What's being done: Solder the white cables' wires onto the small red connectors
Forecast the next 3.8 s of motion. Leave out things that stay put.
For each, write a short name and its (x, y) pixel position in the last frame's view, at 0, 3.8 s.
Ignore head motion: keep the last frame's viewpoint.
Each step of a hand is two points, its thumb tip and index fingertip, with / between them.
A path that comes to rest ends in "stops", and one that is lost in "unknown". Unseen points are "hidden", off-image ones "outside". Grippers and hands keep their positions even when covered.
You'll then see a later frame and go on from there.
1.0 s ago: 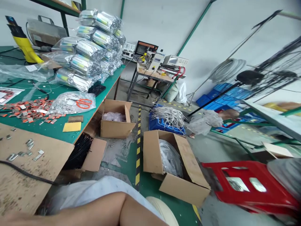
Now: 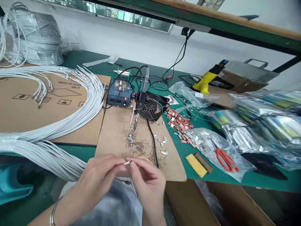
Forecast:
left hand: (121, 164)/(128, 166) (126, 172)/(123, 173)
right hand: (130, 163)/(125, 160) (131, 164)/(130, 173)

